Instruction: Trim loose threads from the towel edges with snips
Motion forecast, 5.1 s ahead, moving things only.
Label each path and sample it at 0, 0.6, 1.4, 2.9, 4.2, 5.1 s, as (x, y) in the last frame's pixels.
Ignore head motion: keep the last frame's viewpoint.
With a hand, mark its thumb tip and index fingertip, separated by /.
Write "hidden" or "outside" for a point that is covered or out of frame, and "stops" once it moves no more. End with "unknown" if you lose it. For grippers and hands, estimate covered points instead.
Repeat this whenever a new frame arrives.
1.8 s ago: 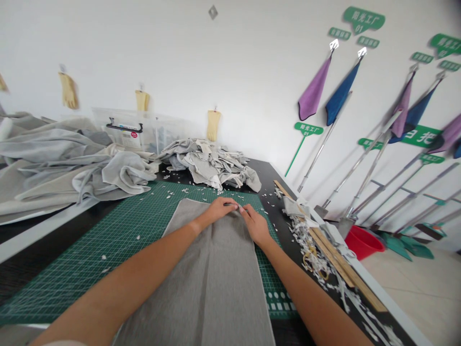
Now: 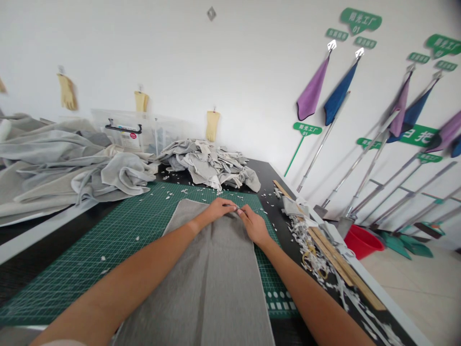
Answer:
left hand: (237, 208)/(238, 209) (236, 209)/(237, 210) (237, 209)/(238, 210) (243, 185)/(246, 192) (265, 172)/(273, 185) (263, 171)/(288, 167)

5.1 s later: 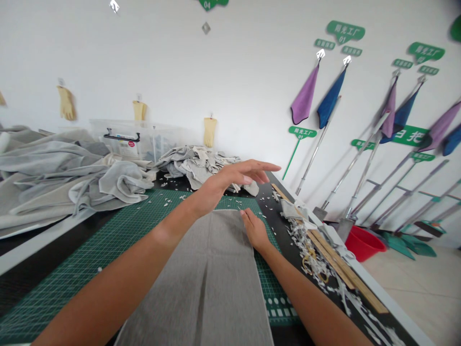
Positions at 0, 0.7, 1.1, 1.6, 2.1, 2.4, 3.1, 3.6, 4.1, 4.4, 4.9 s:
left hand: (255, 178)/(279, 172) (235, 213)/(235, 213) stops
right hand: (244, 213)/(244, 220) (245, 212)/(245, 221) (244, 212)/(242, 218) (242, 213)/(241, 217) (241, 213)/(242, 209) (242, 213)/(242, 210) (243, 212)/(241, 218) stops

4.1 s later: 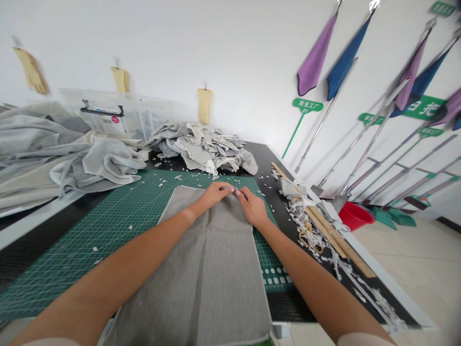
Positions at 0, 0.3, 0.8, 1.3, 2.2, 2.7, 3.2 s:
left hand: (235, 190)/(236, 190) (235, 190)/(236, 191) (234, 190)/(235, 191) (235, 187)/(239, 178) (263, 168)/(288, 178) (245, 235)/(289, 200) (243, 230)/(290, 207)
right hand: (239, 193)/(239, 196) (240, 193)/(239, 196) (239, 194)/(239, 196) (248, 188)/(246, 197) (246, 190)/(243, 196) unknown

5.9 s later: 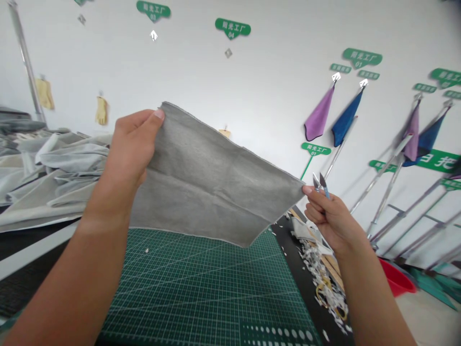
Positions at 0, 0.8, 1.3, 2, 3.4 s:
plain gray towel: (210, 183) (213, 194) (154, 180) (105, 168) (115, 180)
blue thread snips: (321, 187) (286, 202) (278, 211) (249, 207) (240, 218)
left hand: (162, 112)/(170, 131) (203, 153)/(202, 161) unknown
right hand: (307, 190)/(316, 201) (277, 200)/(269, 201) (274, 213)/(270, 214) (243, 208)/(241, 211) (237, 219)/(235, 228)

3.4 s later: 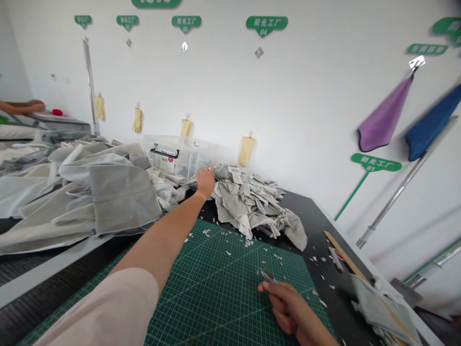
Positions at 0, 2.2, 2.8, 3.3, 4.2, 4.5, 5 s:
blue thread snips: (269, 277) outside outside outside (245, 288) (223, 277) (222, 277)
left hand: (213, 173)/(214, 171) outside (253, 329)/(252, 332) (195, 277)/(215, 251) (200, 270)/(196, 271) (205, 273)/(205, 274) (206, 277)/(211, 275)
right hand: (265, 281)/(261, 290) outside outside outside unknown

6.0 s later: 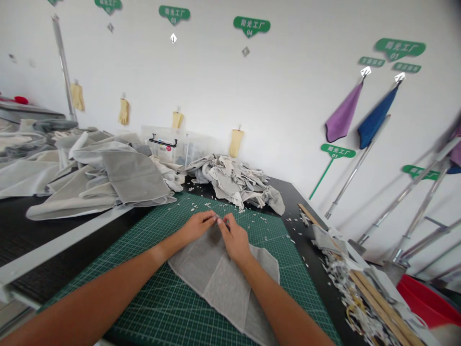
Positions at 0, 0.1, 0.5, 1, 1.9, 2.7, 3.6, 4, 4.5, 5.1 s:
gray striped towel: (224, 275) (224, 274) (224, 277) (223, 276) (224, 277) (224, 277) (225, 278) (224, 278) (226, 276) (238, 273)
blue thread snips: (225, 222) (225, 223) (224, 222) (224, 223) (223, 224) (222, 224) hidden hidden (229, 221) (249, 215)
left hand: (217, 218)/(215, 225) (217, 219)/(215, 225) (217, 220)/(213, 227) (218, 220)/(216, 228) (219, 222)/(216, 229) (218, 222)/(214, 230) (218, 222)/(215, 230) (218, 221)/(217, 228) (217, 224)/(216, 226) (217, 211)/(223, 198)
right hand: (222, 221)/(223, 224) (221, 221)/(222, 225) (221, 222)/(222, 226) (221, 222)/(221, 227) (221, 223)/(221, 228) (220, 224)/(221, 228) (223, 222)/(221, 230) (222, 220)/(220, 222) (223, 221)/(225, 228) (244, 215)/(245, 223)

